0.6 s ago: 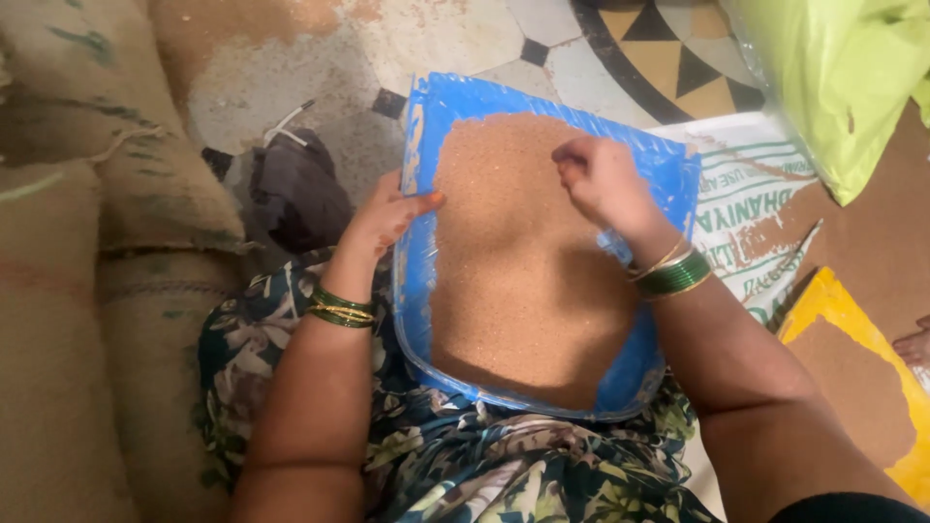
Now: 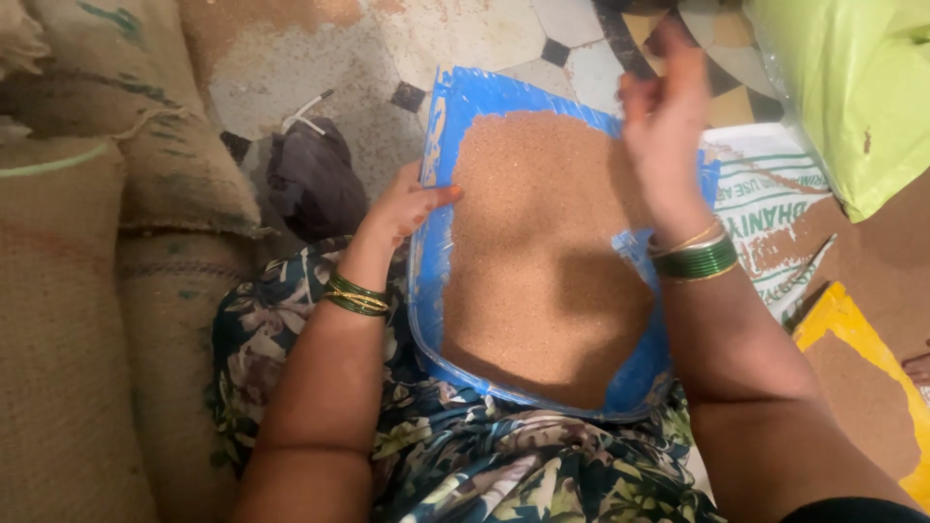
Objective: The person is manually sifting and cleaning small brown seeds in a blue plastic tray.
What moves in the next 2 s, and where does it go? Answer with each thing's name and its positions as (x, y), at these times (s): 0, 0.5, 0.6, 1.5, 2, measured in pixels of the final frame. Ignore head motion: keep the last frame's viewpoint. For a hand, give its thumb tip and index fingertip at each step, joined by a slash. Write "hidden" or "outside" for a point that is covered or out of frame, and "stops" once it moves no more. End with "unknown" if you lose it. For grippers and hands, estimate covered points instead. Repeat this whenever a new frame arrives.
right hand: (623, 87)/(639, 49) (535, 137)/(531, 129) (577, 82)/(588, 41) (537, 315)/(511, 308) (540, 251)/(516, 224)

